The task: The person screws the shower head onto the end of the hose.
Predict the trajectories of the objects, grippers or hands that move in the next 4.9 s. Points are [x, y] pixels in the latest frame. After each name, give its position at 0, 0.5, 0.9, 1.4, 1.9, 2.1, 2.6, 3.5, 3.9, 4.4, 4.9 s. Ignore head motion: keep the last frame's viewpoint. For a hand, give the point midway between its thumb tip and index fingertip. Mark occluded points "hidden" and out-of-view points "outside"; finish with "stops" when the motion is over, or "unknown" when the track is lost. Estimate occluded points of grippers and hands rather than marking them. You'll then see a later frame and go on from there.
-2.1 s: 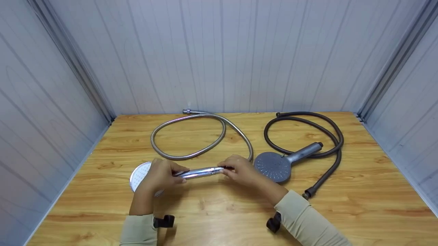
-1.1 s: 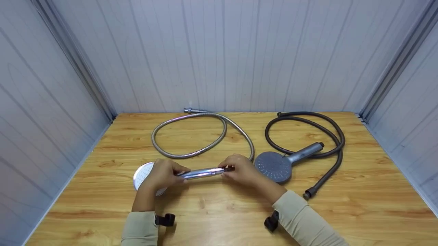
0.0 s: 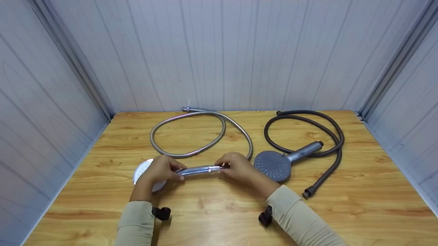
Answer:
chrome shower head with white face: [177, 173] [174, 170] [171, 168] [169, 165] stops
left hand: [183, 172] [181, 170] [179, 168] [176, 165] [173, 162] [173, 163] [175, 159] [187, 162] [193, 164] [198, 165] [203, 167]
right hand: [214, 167] [212, 167] [209, 167] [208, 165] [208, 165] [209, 164] [211, 163] [215, 164] [218, 167] [221, 169] [224, 170]

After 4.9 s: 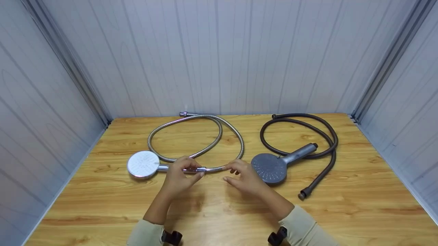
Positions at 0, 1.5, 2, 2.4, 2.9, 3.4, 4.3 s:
left hand: [200, 171] [213, 177] [219, 175] [225, 178] [233, 182] [239, 182] [250, 179]
right hand: [221, 173] [241, 181] [246, 182] [253, 185] [263, 185] [276, 181] [299, 179]

